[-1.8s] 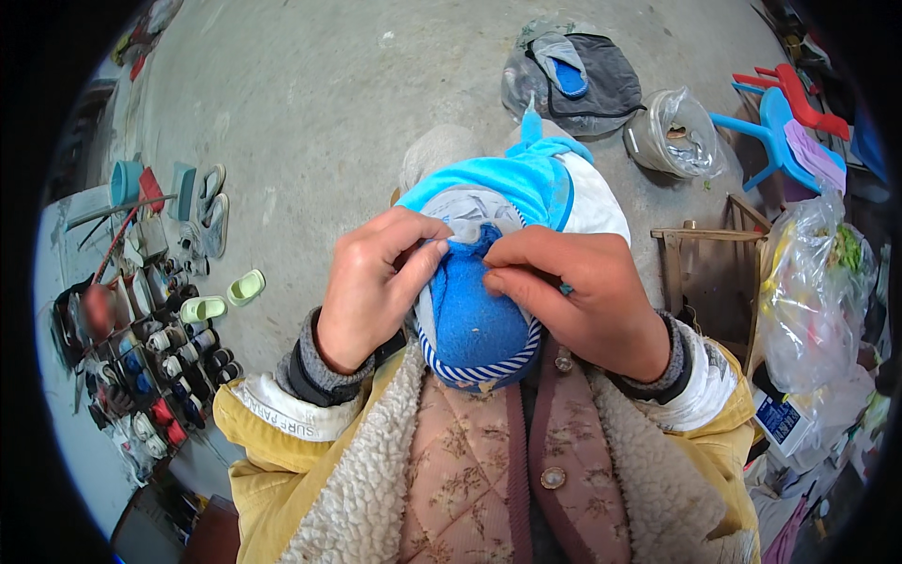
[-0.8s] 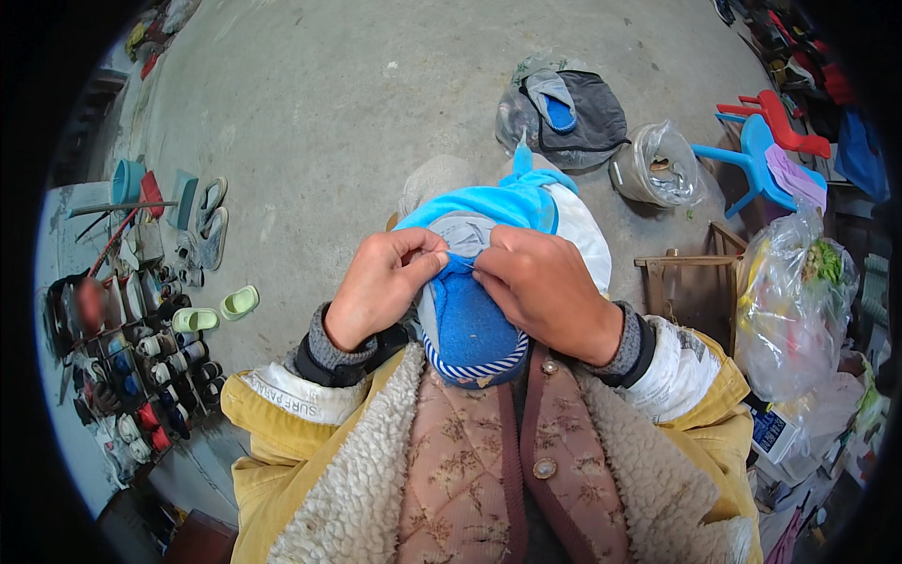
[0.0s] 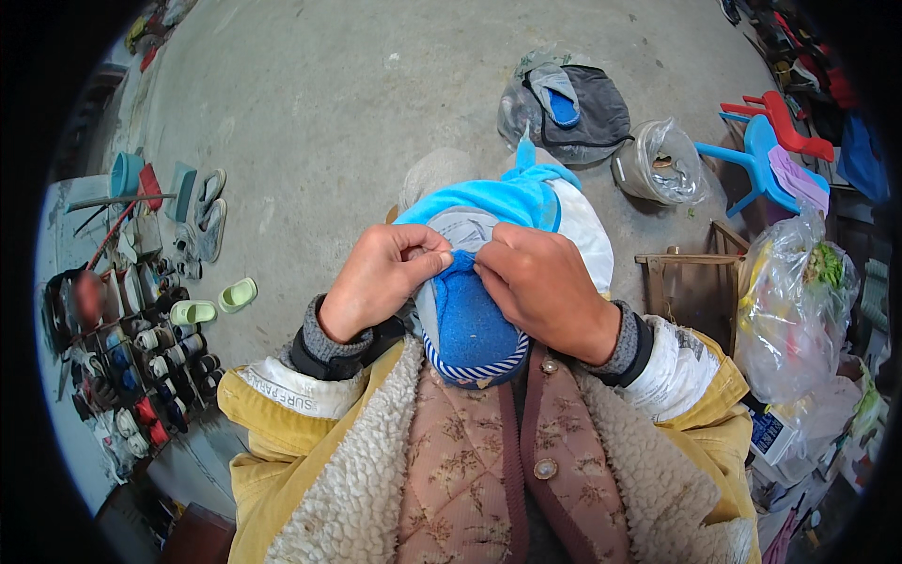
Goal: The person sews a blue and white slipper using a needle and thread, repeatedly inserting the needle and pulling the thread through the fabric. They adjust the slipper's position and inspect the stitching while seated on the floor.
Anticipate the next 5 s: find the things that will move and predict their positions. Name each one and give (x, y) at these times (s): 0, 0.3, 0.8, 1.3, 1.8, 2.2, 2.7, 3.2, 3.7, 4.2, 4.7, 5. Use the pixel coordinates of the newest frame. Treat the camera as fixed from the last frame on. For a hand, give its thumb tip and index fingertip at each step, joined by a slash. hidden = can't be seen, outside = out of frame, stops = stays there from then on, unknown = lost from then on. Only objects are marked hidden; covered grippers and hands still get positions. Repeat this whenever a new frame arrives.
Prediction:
blue and grey slipper with striped trim: (471, 293) (470, 295) (472, 294) (471, 293) (470, 291) (470, 291) (471, 296) (476, 297) (480, 301) stops
sewing needle with thread: (471, 262) (472, 264) (473, 262) (472, 258) (468, 259) (464, 262) (462, 265) (477, 256) (475, 258) (485, 254) (498, 248) (508, 243)
left hand: (447, 258)/(447, 258) (447, 259)/(448, 259) (449, 261)/(449, 261) (443, 263)/(445, 259) (444, 262)/(451, 254) (446, 265)/(449, 262) (453, 268)/(458, 273) (453, 260)/(460, 264) (465, 261)/(471, 261) (472, 260)/(482, 257) (470, 261)/(472, 266) (462, 259)/(468, 260)
right hand: (487, 269)/(494, 270) (489, 272)/(494, 271) (488, 271)/(495, 270) (488, 265)/(484, 256) (490, 265)/(484, 253) (486, 269)/(475, 261) (478, 276)/(472, 266) (494, 259)/(490, 249) (486, 266)/(488, 255) (486, 272)/(483, 258) (477, 273)/(476, 262) (518, 231)/(516, 228)

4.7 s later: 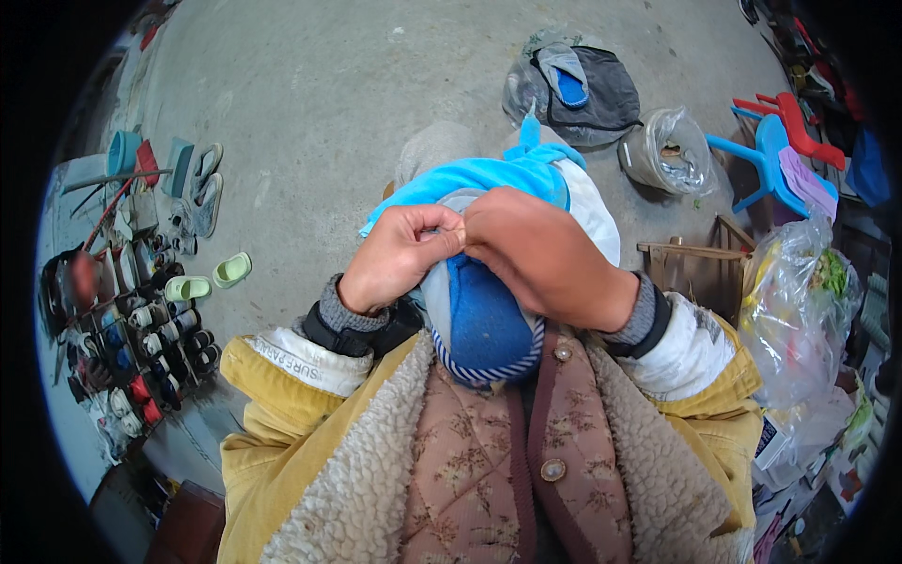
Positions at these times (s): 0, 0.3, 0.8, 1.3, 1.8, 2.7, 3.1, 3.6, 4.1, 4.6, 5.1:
sewing needle with thread: (494, 227) (505, 223) (536, 270) (468, 262) (457, 253) (458, 246) (453, 242) stops
left hand: (465, 240)/(467, 246) (457, 237)/(463, 239) (446, 234)/(452, 239) (436, 248)/(440, 236) (430, 248)/(434, 239) (430, 258)/(432, 248) (425, 259)/(430, 250) (424, 251)/(428, 251) (436, 250)/(445, 251) stops
right hand: (470, 253)/(470, 241) (517, 210)/(515, 206) (549, 255)/(555, 218) (484, 272)/(479, 262) (482, 266)/(482, 257) (480, 256)/(478, 249) (480, 251)/(472, 240) (487, 245)/(469, 232) (477, 254)/(462, 245) (486, 254)/(465, 241) (467, 251)/(458, 243)

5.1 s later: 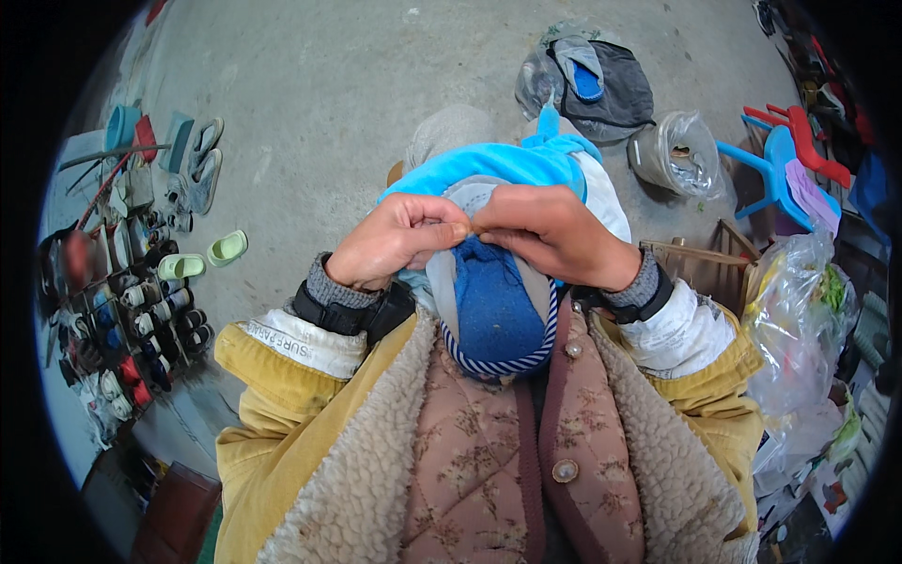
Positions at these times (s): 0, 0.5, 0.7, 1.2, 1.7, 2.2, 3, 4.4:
sewing needle with thread: (472, 233) (486, 234) (493, 234) (515, 236) (538, 274) (473, 247) (480, 244) (472, 230)
left hand: (460, 232)/(468, 236) (461, 229)/(470, 233) (463, 228)/(473, 230) (456, 227)/(463, 229) (452, 225)/(460, 228) (447, 242)/(444, 239) stops
right hand: (491, 240)/(482, 231) (484, 242)/(480, 230) (483, 247)/(479, 231) (527, 226)/(524, 223) (549, 265)/(544, 246) (500, 267)/(495, 252) (501, 256)/(512, 254) (498, 238)/(492, 227)

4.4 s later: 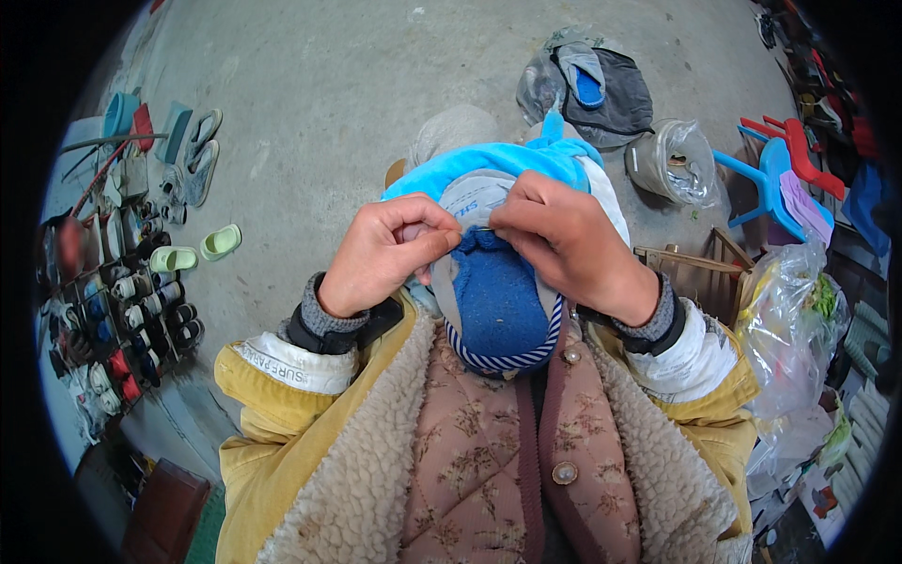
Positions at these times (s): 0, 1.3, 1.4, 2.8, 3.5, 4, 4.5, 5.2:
sewing needle with thread: (483, 228) (487, 226) (489, 227) (480, 230) (478, 229) (506, 250) (550, 282) (476, 252)
left hand: (450, 239)/(452, 241) (462, 251)/(452, 238) (466, 251)/(456, 237) (456, 239)/(459, 236) (462, 233)/(466, 236) (472, 234)/(473, 236) (454, 238)/(456, 238) (441, 252)/(443, 238)
right hand: (508, 238)/(504, 227) (509, 231)/(501, 223) (510, 232)/(501, 224) (507, 233)/(490, 222) (492, 234)/(491, 223) (492, 249)/(474, 229) (566, 274)/(562, 259) (509, 262)/(511, 251)

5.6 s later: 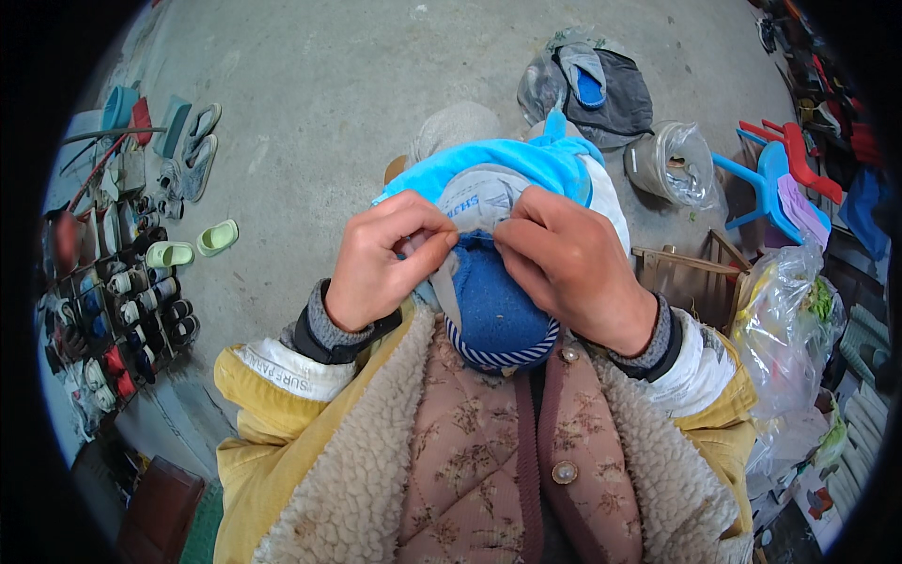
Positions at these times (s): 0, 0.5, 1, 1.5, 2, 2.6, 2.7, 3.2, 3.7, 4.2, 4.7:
sewing needle with thread: (483, 237) (484, 234) (485, 233) (482, 227) (481, 222) (475, 222) (474, 224) (474, 222) (482, 240) (530, 286) hidden
left hand: (443, 240)/(445, 234) (448, 235)/(451, 237) (450, 243)/(451, 238) (447, 242)/(446, 235) (446, 235)/(446, 233) (458, 231)/(458, 235) (460, 230)/(462, 235) (465, 224)/(467, 230) (467, 222)/(471, 228) (455, 224)/(460, 228) (442, 229)/(442, 230)
right hand: (509, 250)/(507, 238) (508, 247)/(511, 238) (507, 243)/(502, 229) (503, 238)/(510, 231) (505, 227)/(492, 214) (498, 229)/(480, 217) (495, 232)/(478, 220) (488, 232)/(484, 214) (499, 241)/(484, 229) (552, 275)/(547, 270) (502, 243)/(488, 209)

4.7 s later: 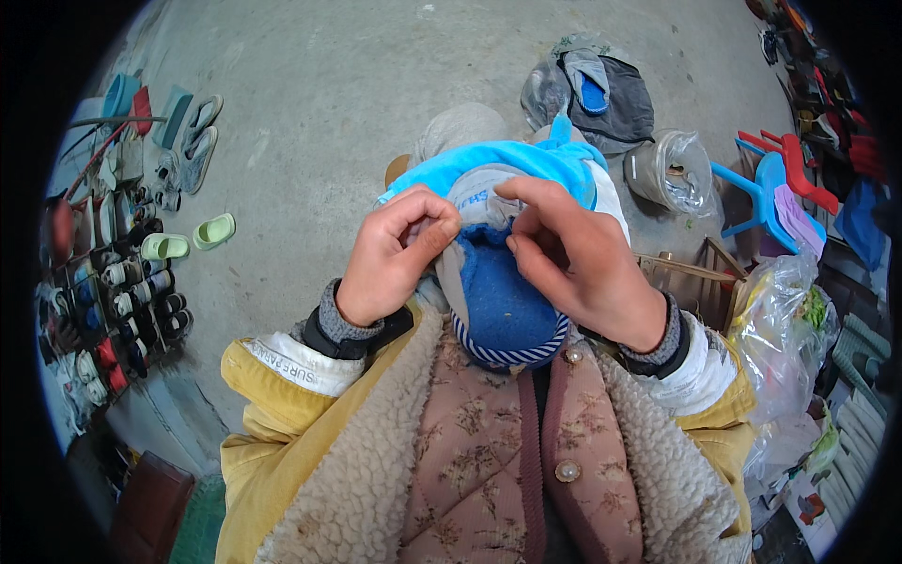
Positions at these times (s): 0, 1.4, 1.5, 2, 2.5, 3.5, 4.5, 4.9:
blue and grey slipper with striped trim: (502, 266) (462, 275) (455, 274) (437, 289) (454, 301) stops
left hand: (454, 228)/(453, 229) (424, 275)/(417, 241) (415, 274)/(412, 242) (391, 280)/(393, 256) (410, 275)/(406, 268) (416, 279)/(415, 273) (422, 271)/(413, 273) (421, 276)/(402, 270)
right hand: (517, 244)/(506, 209) (466, 197)/(453, 188) (460, 198)/(446, 187) (440, 232)/(433, 221) (457, 266)/(453, 251) (452, 272)/(450, 261) (454, 266)/(456, 255) (459, 261)/(458, 250)

